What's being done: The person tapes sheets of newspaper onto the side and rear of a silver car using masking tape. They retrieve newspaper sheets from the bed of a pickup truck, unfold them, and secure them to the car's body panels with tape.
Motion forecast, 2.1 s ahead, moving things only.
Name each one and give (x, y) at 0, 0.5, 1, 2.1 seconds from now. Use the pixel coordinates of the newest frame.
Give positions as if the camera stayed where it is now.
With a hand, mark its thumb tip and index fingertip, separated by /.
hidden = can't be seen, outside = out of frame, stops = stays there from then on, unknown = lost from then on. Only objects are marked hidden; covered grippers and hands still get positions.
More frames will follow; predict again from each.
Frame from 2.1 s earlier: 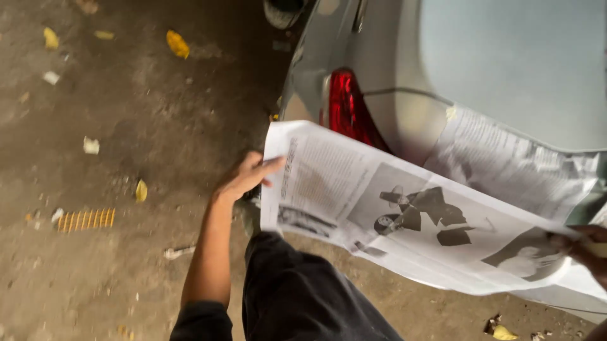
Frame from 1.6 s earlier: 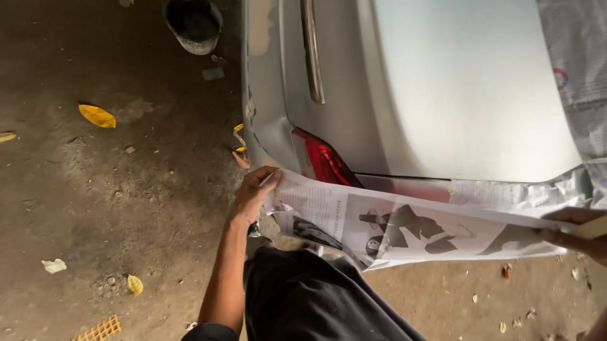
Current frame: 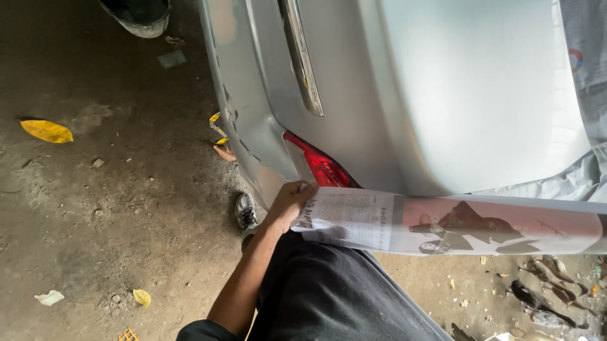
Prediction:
newspaper sheet with black-and-white photos: (446, 225) (436, 232) (428, 230) (430, 224)
left hand: (314, 185)/(319, 195) (302, 173)/(303, 183) (368, 221)/(367, 198) (365, 215)/(363, 194)

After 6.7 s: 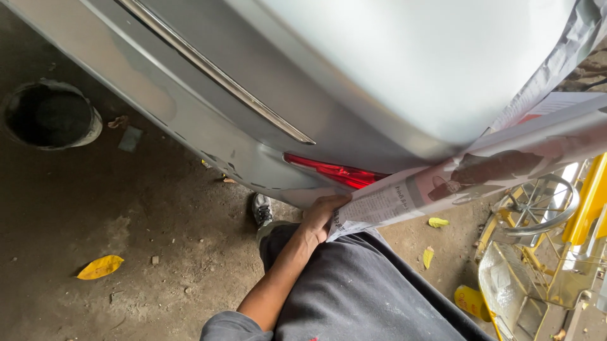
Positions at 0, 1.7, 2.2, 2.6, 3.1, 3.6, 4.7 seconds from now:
newspaper sheet with black-and-white photos: (469, 175) (439, 192) (436, 192) (438, 191) (441, 184) (427, 192) (415, 194)
roll of masking tape: hidden hidden hidden hidden outside outside (601, 90)
left hand: (346, 194)/(353, 201) (387, 205)/(379, 188) (416, 233)/(396, 192) (390, 216)/(397, 190) (386, 211)/(395, 188) (392, 229)/(382, 185) (335, 173)/(328, 173)

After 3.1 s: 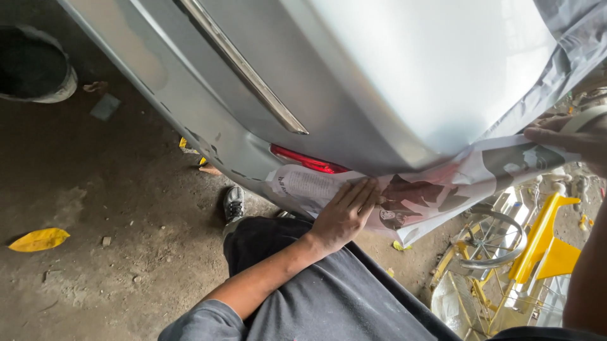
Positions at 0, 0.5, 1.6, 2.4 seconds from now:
newspaper sheet with black-and-white photos: (417, 194) (404, 199) (393, 199) (386, 199)
roll of masking tape: (586, 119) (586, 119) (562, 129) (546, 135)
left hand: (364, 211)/(377, 189) (369, 228)/(365, 184) (321, 166)/(314, 166) (298, 160)/(289, 154)
right hand: (524, 134)/(524, 144) (523, 133)/(526, 137) (505, 150)/(503, 148) (494, 143)/(498, 140)

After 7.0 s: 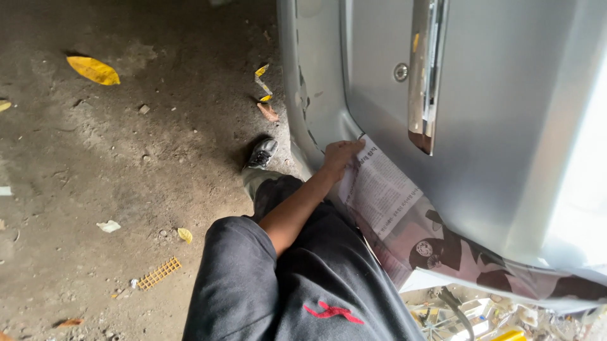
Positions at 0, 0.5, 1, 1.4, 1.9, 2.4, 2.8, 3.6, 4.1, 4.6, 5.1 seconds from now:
newspaper sheet with black-and-white photos: (441, 248) (438, 249) (442, 252) (446, 254) (433, 248) (444, 256) (466, 275) outside outside outside (514, 328)
left hand: (363, 142)/(361, 146) (357, 141)/(356, 141) (366, 136)/(359, 130) (383, 152)/(378, 137) (347, 134)/(352, 119) (353, 147)/(367, 127) (469, 231)/(477, 220) outside outside outside (547, 290)/(583, 288)

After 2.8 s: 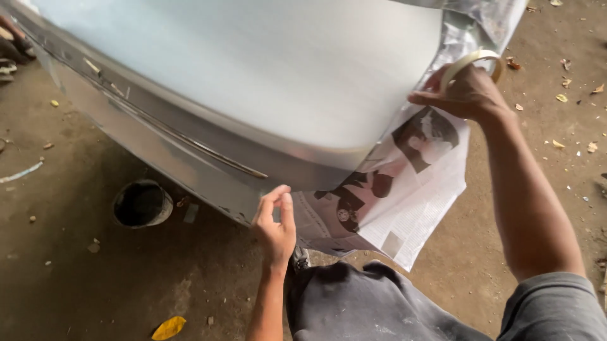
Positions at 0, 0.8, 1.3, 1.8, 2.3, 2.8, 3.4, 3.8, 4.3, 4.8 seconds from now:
newspaper sheet with black-and-white photos: (379, 197) (420, 183) (420, 183) (420, 183) (406, 195) (403, 192) (407, 191) (402, 189) (400, 189) (396, 189)
roll of masking tape: (472, 72) (508, 190) (503, 191) (505, 160) (448, 76) (439, 72) (419, 88) (425, 75) (453, 53) (431, 77)
left hand: (277, 196)/(275, 186) (491, 203)/(483, 194) (465, 197)/(460, 197) (440, 184)/(442, 177) (386, 155)/(386, 132) (393, 148)/(391, 130) (393, 142)/(391, 129) (387, 141)/(392, 125) (392, 147)/(393, 127) (391, 142)/(394, 129)
right hand: (417, 98)/(431, 88) (491, 211)/(484, 198) (531, 191)/(520, 205) (461, 185)/(481, 131) (421, 124)/(437, 48) (420, 117)/(416, 52) (408, 139)/(393, 76) (409, 123)/(401, 57) (418, 102)/(429, 37) (406, 115)/(418, 57)

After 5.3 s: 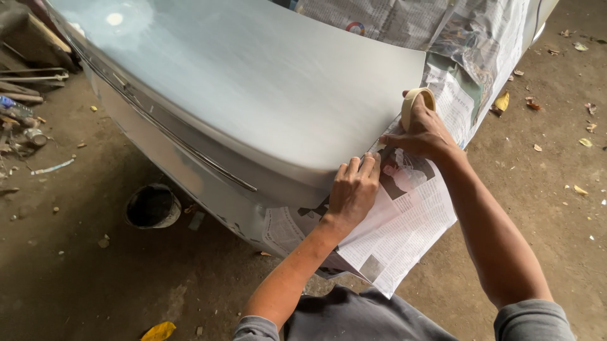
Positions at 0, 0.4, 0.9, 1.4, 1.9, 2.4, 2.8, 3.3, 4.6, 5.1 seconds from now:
newspaper sheet with black-and-white photos: (375, 213) (372, 212) (374, 211) (365, 202) (365, 202) (365, 202) (365, 202) (365, 202) (383, 213) (381, 211)
roll of masking tape: (418, 109) (417, 111) (419, 111) (444, 217) (505, 232) (483, 220) (471, 211) (501, 206) (494, 191) (441, 140)
left hand: (369, 172)/(374, 155) (387, 190)/(370, 164) (377, 208)/(364, 180) (450, 252)/(441, 214) (502, 262)/(496, 256) (469, 239)/(465, 224) (454, 226)/(450, 214) (488, 222)/(481, 218) (429, 189)/(411, 147) (402, 155)/(402, 139)
right hand: (383, 143)/(410, 93) (381, 142)/(414, 100) (392, 141)/(415, 92) (439, 253)/(432, 221) (489, 271)/(488, 256) (465, 253)/(460, 239) (454, 243)/(452, 236) (483, 232)/(476, 223) (471, 192)/(504, 170) (407, 150)/(445, 129)

